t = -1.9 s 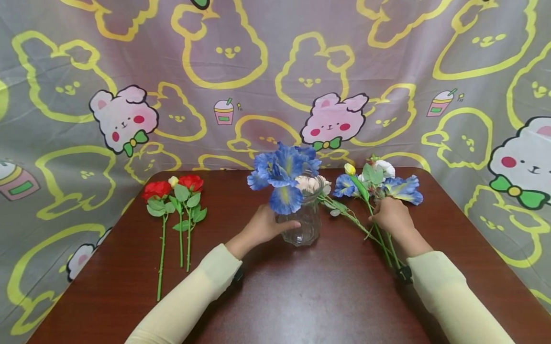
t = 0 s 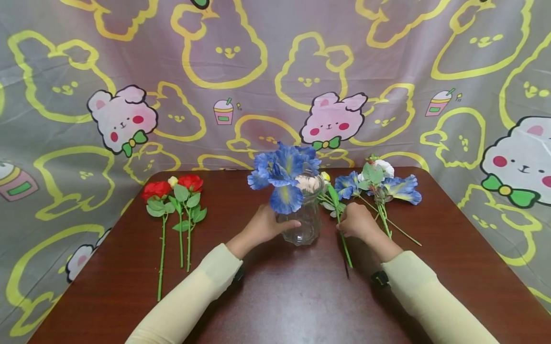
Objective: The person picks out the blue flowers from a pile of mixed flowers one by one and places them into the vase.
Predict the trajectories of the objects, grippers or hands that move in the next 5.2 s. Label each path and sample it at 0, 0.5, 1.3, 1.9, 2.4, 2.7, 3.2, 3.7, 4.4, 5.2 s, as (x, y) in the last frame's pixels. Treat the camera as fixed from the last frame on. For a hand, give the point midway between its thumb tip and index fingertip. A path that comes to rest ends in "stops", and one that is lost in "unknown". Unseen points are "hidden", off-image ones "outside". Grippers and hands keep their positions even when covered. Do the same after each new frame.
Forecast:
white rose stem: (378, 196) (378, 196) (378, 196) (377, 196) (378, 196) (379, 198) (382, 197) (383, 192) (409, 175) hidden
right hand: (342, 229) (338, 233) (367, 213) (386, 227) (386, 233) (387, 233) (387, 232) (391, 224) (416, 209) unknown

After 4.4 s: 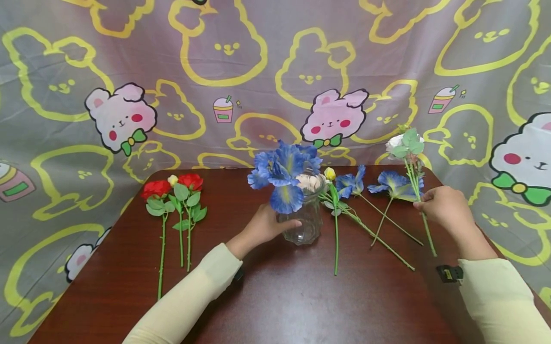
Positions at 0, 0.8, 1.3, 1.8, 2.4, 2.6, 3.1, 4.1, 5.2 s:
white rose stem: (412, 174) hidden hidden hidden (434, 204) stops
blue iris: (394, 192) (394, 192) (394, 192) (394, 192) (394, 192) (394, 192) (393, 192) (392, 185) (369, 144)

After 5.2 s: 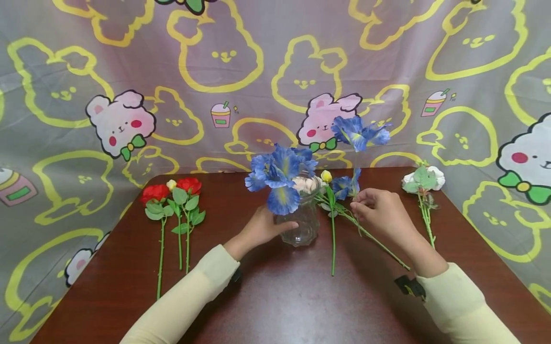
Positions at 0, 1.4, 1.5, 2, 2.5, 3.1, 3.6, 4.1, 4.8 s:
blue iris: (357, 145) (325, 139) (322, 140) (312, 143) (313, 145) (321, 120) (340, 115) (359, 145) (343, 155)
left hand: (293, 210) (275, 175) (284, 173) (309, 171) (308, 178) (313, 151) (327, 148) (345, 166) (320, 176)
right hand: (354, 207) (323, 208) (320, 209) (311, 215) (311, 217) (315, 215) (315, 206) (310, 206) (306, 202)

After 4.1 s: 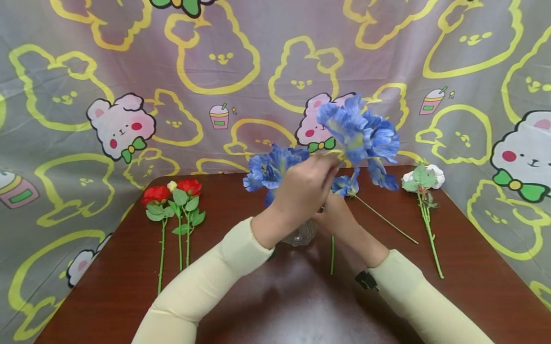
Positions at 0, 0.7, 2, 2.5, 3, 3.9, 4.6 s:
blue iris: (353, 143) (339, 155) (313, 158) stops
left hand: (339, 165) (317, 175) (304, 180) (305, 180) (311, 176) (270, 160) (263, 192)

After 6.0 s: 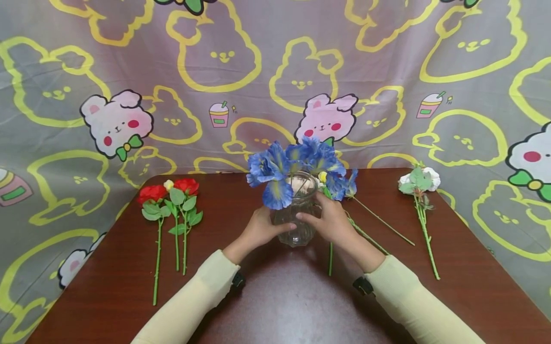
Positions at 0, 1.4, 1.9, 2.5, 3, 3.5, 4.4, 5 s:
blue iris: (349, 190) (349, 190) (349, 190) (349, 189) (350, 183) (352, 171) (361, 123) (356, 98)
left hand: (290, 212) (291, 214) (290, 213) (290, 213) (291, 214) (291, 213) (290, 213) (269, 200)
right hand: (301, 207) (373, 208) (388, 224) (390, 224) (387, 222) (381, 217) (375, 185) (361, 176)

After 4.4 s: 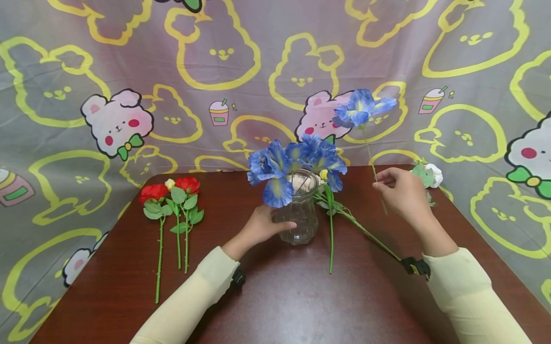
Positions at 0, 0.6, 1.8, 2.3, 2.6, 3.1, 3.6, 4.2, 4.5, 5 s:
blue iris: (362, 121) (355, 97) (294, 116) (286, 127) (286, 126) (285, 109) (308, 124) (332, 164) (330, 170) (327, 180)
left hand: (291, 212) (269, 199) (277, 158) (294, 161) (295, 159) (295, 148) (281, 162) (313, 176) (314, 181) (307, 192)
right hand: (376, 184) (362, 175) (311, 196) (301, 203) (300, 204) (306, 207) (309, 209) (304, 201) (304, 203) (304, 198)

